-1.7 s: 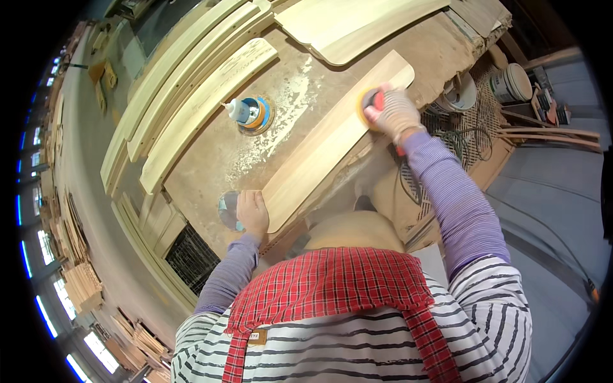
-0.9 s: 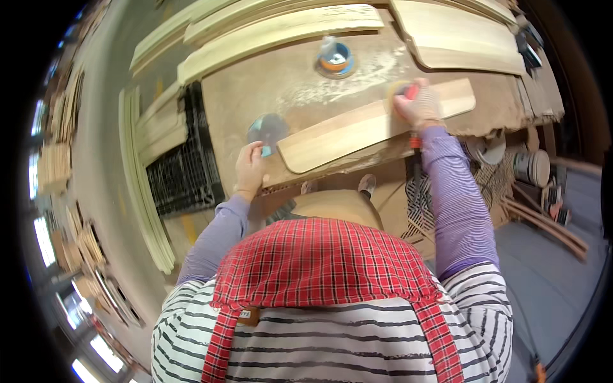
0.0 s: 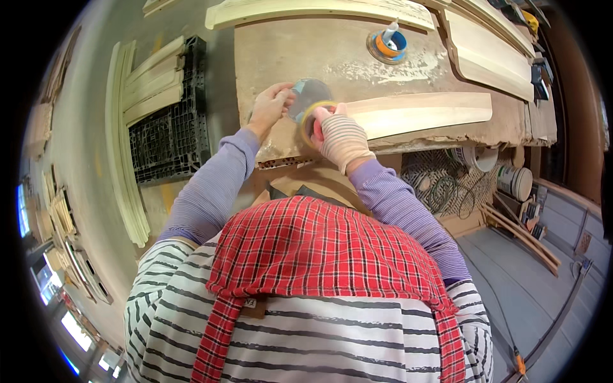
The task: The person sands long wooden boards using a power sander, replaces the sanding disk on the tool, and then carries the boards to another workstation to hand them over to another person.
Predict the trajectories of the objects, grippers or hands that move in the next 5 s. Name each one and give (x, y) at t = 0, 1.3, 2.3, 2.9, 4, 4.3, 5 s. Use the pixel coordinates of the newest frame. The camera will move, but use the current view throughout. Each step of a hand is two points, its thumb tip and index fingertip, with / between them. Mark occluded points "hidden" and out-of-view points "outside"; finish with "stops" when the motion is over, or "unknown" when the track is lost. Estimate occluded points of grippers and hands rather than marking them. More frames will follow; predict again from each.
red and yellow power sander: (321, 124) (411, 134) (350, 136) (422, 111) (437, 99) (405, 112) (464, 116)
long wooden board with rounded corners: (402, 114) (409, 113) (412, 104) (399, 104) (406, 105) (418, 104) (395, 123)
left hand: (290, 91)/(296, 87) (331, 110)/(338, 107) (322, 109)/(327, 104) (325, 111)/(329, 107) (357, 137)/(360, 93) (352, 138)/(356, 96) (331, 116)/(334, 108)
right hand: (326, 132)/(328, 116) (400, 136)/(414, 124) (358, 138)/(360, 126) (418, 112)/(433, 100) (434, 97)/(450, 91) (405, 117)/(413, 109) (464, 107)/(473, 108)

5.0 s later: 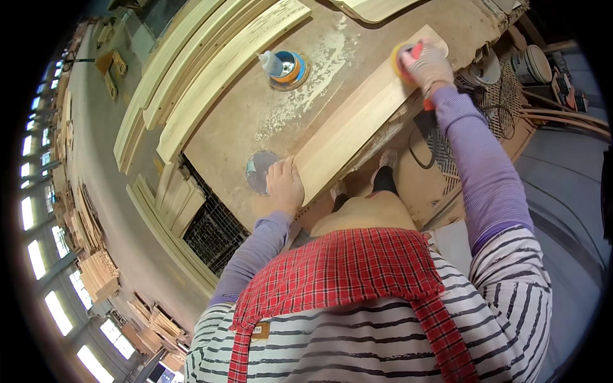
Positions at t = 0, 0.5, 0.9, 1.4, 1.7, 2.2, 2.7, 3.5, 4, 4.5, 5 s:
red and yellow power sander: (410, 61) (367, 83) (333, 127) (381, 85) (324, 159) (405, 43) (391, 42) (420, 36) (397, 88) (431, 64) (444, 22)
small white glue bottle: (271, 64) (271, 64) (271, 64) (271, 64) (271, 64) (271, 64) (271, 64) (250, 103) (322, 164) (354, 139) (348, 146)
long wooden board with rounded corners: (359, 120) (351, 118) (366, 101) (352, 119) (362, 98) (354, 115) stops
left hand: (294, 169)/(292, 160) (294, 166)/(293, 157) (294, 165)/(293, 157) (293, 165)/(292, 156) (292, 163)/(291, 152) (289, 169)/(288, 160) (277, 82)/(238, 91) (249, 98)/(236, 96) (324, 161)/(326, 156) (354, 132)/(357, 133) (349, 140)/(352, 140)
right hand: (400, 54)/(412, 44) (359, 81)/(368, 71) (333, 128)/(337, 114) (373, 78)/(387, 69) (329, 162)/(328, 148) (402, 41)/(408, 31) (386, 47)/(387, 37) (411, 34)/(416, 20) (400, 91)/(392, 63) (434, 64)/(431, 36) (442, 20)/outside

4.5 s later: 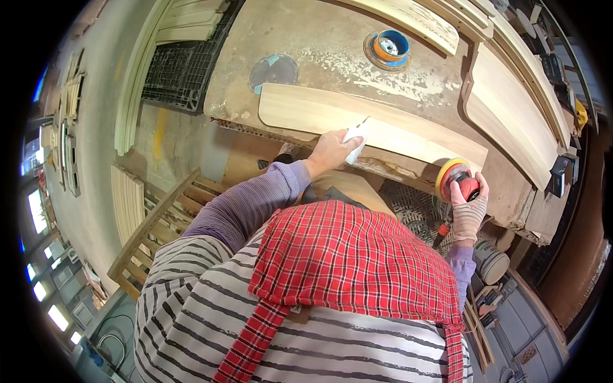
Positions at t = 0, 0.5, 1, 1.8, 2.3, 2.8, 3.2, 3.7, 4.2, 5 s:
red and yellow power sander: (458, 182) (496, 180) (501, 180) stops
small white glue bottle: (354, 142) (346, 139) (345, 140) (338, 138) (342, 132) (464, 121) (519, 148) (533, 194) (532, 207) (531, 200)
grey sanding disc: hidden hidden hidden hidden hidden hidden hidden hidden (449, 202) (477, 228)
left hand: (362, 139)/(361, 141) (352, 137)/(352, 139) (351, 137)/(350, 138) (343, 136)/(344, 139) (352, 137)/(351, 133) (465, 128)/(463, 121) (517, 154)/(515, 151) (528, 193)/(527, 189) (536, 192)/(532, 181) (522, 197)/(521, 195)
right hand: (458, 184)/(480, 173) (496, 177)/(515, 175) (476, 161)/(493, 143) (433, 157)/(454, 131) (426, 156)/(446, 132) (511, 199)/(515, 191) (465, 257)/(461, 253) (446, 233)/(445, 232) (444, 202)/(452, 203) (479, 239)/(479, 237)

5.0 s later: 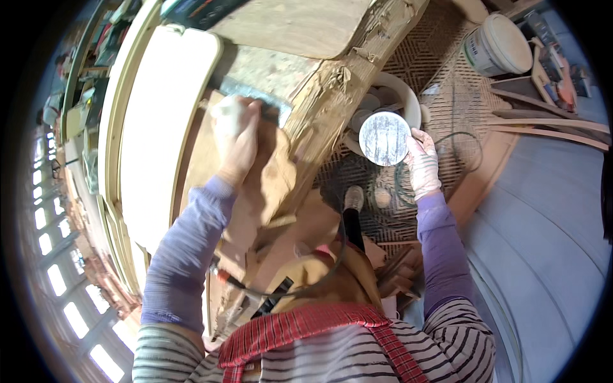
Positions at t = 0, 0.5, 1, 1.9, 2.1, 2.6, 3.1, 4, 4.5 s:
small white glue bottle: (228, 115) (212, 289) (203, 327) (195, 315) (194, 312) (194, 314) (191, 313) (195, 315) (196, 316)
grey sanding disc: (385, 139) (245, 310) (210, 326) (206, 303) (203, 308) (205, 304) (205, 308) (204, 303) (205, 296)
left hand: (254, 110)/(257, 105) (234, 306)/(222, 287) (203, 325)/(200, 323) (195, 314)/(195, 316) stops
right hand: (408, 138)/(410, 130) (243, 313)/(239, 298) (209, 329)/(202, 321) (209, 304)/(205, 309) (208, 306)/(203, 311) (207, 305)/(204, 310) (207, 309)/(204, 312) (208, 307)/(204, 309) (211, 305)/(204, 306)

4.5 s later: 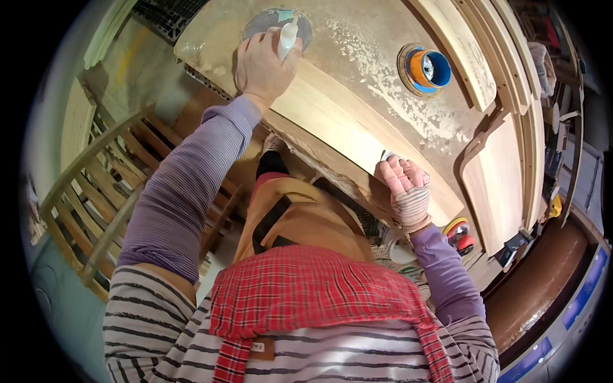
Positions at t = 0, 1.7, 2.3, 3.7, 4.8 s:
red and yellow power sander: (460, 237) (460, 237) (460, 237) (460, 237) (409, 166)
small white glue bottle: (287, 38) (340, 158) (344, 156) (438, 56) (445, 74)
grey sanding disc: (388, 156) (408, 138) (407, 137) (472, 274) (472, 274)
long wooden board with rounded corners: (356, 129) (356, 129) (356, 129) (356, 129) (337, 134)
left hand: (299, 41)/(283, 33) (345, 162)/(343, 157) (350, 160)/(349, 155) (420, 50)/(414, 28) (320, 96)/(331, 92)
right hand: (380, 172)/(378, 153) (407, 164)/(412, 145) (404, 164)/(409, 145) (475, 242)/(487, 246) (404, 166)/(416, 167)

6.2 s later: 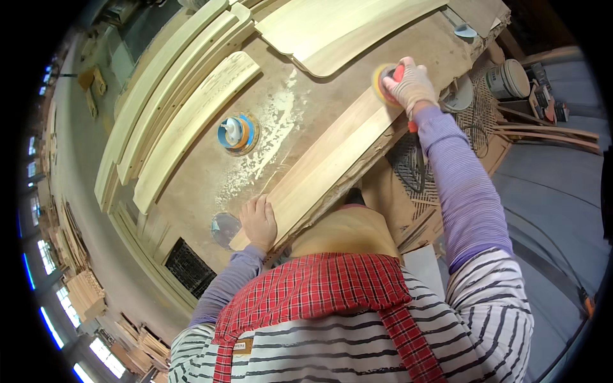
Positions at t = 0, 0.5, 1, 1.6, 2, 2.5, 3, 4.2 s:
red and yellow power sander: (391, 83) (336, 150) (315, 175) (321, 153) (359, 117) (261, 204) (274, 208) (280, 181)
long wooden board with rounded corners: (326, 161) (308, 164) (311, 148) (306, 161) (314, 151) (324, 142) (325, 141) (312, 140)
left hand: (269, 204)/(267, 195) (265, 202)/(262, 193) (267, 196)/(263, 187) (268, 195)/(265, 186) (237, 236)/(231, 226) (240, 232)/(241, 223) stops
right hand: (389, 74)/(402, 64) (335, 164)/(333, 146) (319, 184)/(318, 166) (321, 160)/(324, 145) (351, 118)/(365, 98) (264, 210)/(258, 198) (281, 216)/(274, 202) (278, 186)/(277, 176)

